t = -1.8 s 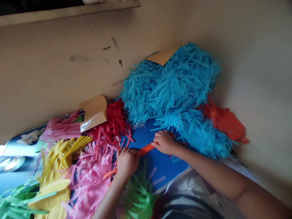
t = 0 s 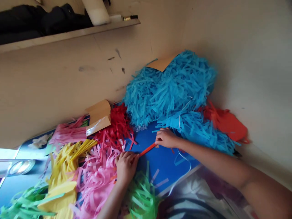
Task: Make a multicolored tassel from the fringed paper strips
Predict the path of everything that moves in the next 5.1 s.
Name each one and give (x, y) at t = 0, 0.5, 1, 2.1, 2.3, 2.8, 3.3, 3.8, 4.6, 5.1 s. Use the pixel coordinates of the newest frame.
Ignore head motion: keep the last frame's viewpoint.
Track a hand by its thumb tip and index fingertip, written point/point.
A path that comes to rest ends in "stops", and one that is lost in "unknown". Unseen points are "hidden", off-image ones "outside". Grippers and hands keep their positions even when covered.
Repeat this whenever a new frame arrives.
orange fringed paper strip: (147, 150) (147, 149) (145, 151) (148, 148) (148, 148) (142, 150) (158, 194) (154, 191) (140, 192) (144, 199)
green paper tassel bunch: (143, 198) (143, 198) (143, 198) (143, 198) (143, 198) (143, 198) (143, 198) (143, 198) (143, 214) outside
left hand: (138, 154)/(138, 157) (139, 155)/(142, 153) (143, 151)/(143, 154) (139, 154)/(143, 151) (141, 154)/(146, 151) (140, 153)/(143, 155) (141, 177)/(145, 176) (147, 177)/(149, 176) (131, 170)/(134, 171) (142, 174)/(144, 175)
right hand: (156, 143)/(158, 144) (155, 143)/(155, 141) (148, 148)/(150, 147) (155, 142)/(157, 142) (153, 146)/(151, 144) (146, 150)/(148, 151) (144, 180)/(148, 176) (144, 172)/(148, 173) (141, 146)/(141, 147) (143, 170)/(145, 171)

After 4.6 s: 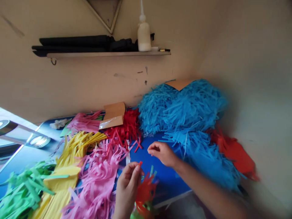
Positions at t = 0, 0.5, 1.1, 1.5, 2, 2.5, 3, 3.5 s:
orange fringed paper strip: (144, 187) (147, 194) (147, 195) (149, 195) (150, 182) (154, 180) (155, 178) (156, 190)
green paper tassel bunch: (142, 210) outside outside outside outside outside (138, 165) (135, 175)
white string: (186, 145) (186, 145) (186, 145) (186, 145) (186, 145) (186, 145) (192, 158) (191, 160)
left hand: (141, 165)/(140, 169) (148, 172)/(149, 173) (152, 176)/(153, 173) (153, 178)/(154, 180) (153, 177)/(156, 179) (153, 177)/(156, 178) (154, 179)/(153, 174) (152, 175)/(150, 169)
right hand: (148, 149)/(148, 150) (151, 168)/(151, 170) (155, 171)/(154, 176) (156, 173)/(157, 179) (158, 172)/(158, 175) (159, 173)/(159, 176) (180, 139)/(180, 138) (194, 137)/(190, 139)

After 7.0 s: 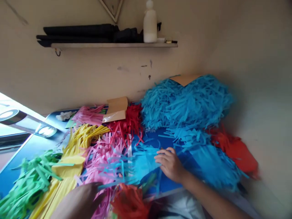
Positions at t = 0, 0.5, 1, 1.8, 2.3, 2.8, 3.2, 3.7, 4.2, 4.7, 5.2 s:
blue fringed paper strip: (143, 162) (143, 157) (151, 154) (150, 156) (149, 155) (149, 155) (150, 151) (150, 151) (150, 151) stops
right hand: (161, 162)/(156, 163) (155, 175)/(149, 169) (176, 147)/(175, 145) (160, 158)/(159, 159) (157, 149)/(158, 150) (158, 149)/(159, 149) (160, 159)/(154, 155) (158, 153)/(157, 152) (156, 147)/(159, 149) (156, 152)/(156, 151) (154, 150)/(154, 151)

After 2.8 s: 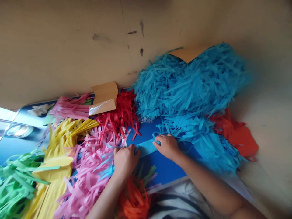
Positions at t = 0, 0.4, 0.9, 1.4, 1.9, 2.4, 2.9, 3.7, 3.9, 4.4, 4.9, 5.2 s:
blue fringed paper strip: (146, 148) (146, 145) (146, 144) (146, 143) (145, 143) (144, 143) (140, 146) (146, 143) stops
left hand: (137, 149)/(134, 150) (141, 156)/(143, 155) (137, 153)/(139, 149) (137, 145)/(135, 149) (136, 150)/(142, 149) (138, 151)/(141, 149) (137, 150)/(139, 150) (137, 148)/(135, 149) (136, 146)/(135, 148) (137, 148)/(143, 148) (141, 145)/(143, 146) (139, 148)/(143, 147)
right hand: (155, 141)/(156, 141) (158, 153)/(152, 149) (155, 146)/(155, 145) (153, 139)/(156, 140) (153, 145)/(153, 143) (151, 143)/(151, 144) (145, 146)/(145, 144) (155, 141)/(156, 140) (155, 139)/(157, 139) (152, 143)/(155, 144) (148, 142)/(149, 140) (151, 142)/(152, 143)

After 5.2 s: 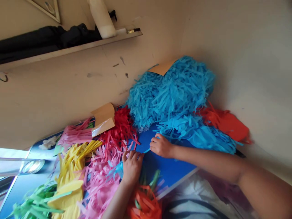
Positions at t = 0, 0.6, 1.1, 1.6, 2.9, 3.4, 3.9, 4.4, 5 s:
blue fringed paper strip: (146, 151) (149, 150) (149, 150) (146, 153) (147, 196) (150, 187) (154, 178) (156, 176) (157, 175)
left hand: (141, 157)/(145, 155) (141, 154)/(140, 157) (142, 155)/(148, 153) (142, 155)/(146, 156) (131, 172)/(136, 173) (146, 171)/(147, 168) (151, 171)/(154, 168) (153, 174)/(158, 172) (156, 172)/(158, 174)
right hand: (151, 148)/(152, 150) (157, 143)/(158, 145) (153, 146)/(152, 145) (148, 151)/(148, 152) (146, 131)/(145, 132) (152, 167)/(153, 169) (157, 168)/(158, 170) (159, 168)/(157, 170) (159, 168)/(160, 171)

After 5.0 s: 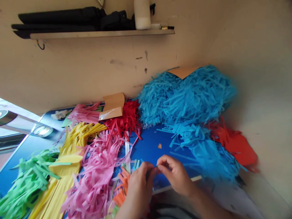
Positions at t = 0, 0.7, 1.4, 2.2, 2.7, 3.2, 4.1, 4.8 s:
orange fringed paper strip: (122, 187) (122, 187) (122, 187) (122, 187) (122, 187) (122, 187) (122, 187) outside
blue fringed paper strip: (154, 172) (153, 173) (152, 176) (166, 200) (157, 185) (155, 181) (153, 198) (142, 214)
green paper tassel bunch: (133, 165) (133, 165) (133, 165) (133, 165) (133, 165) (133, 165) (133, 165) (141, 172)
white string: hidden hidden hidden hidden (195, 167) (198, 154) (173, 156) (198, 162)
left hand: (153, 169)/(155, 171) (152, 171)/(153, 172) (155, 172)/(158, 173) (172, 194)/(171, 197) (165, 180)/(159, 188) (161, 174)/(157, 171) (154, 176)/(152, 174) (150, 189)/(153, 194)
right hand: (158, 166)/(158, 168) (158, 169)/(157, 168) (159, 169)/(157, 172) (179, 197)/(179, 199) (243, 149)/(242, 146) (248, 132)/(238, 133) (154, 178)/(160, 186) unknown

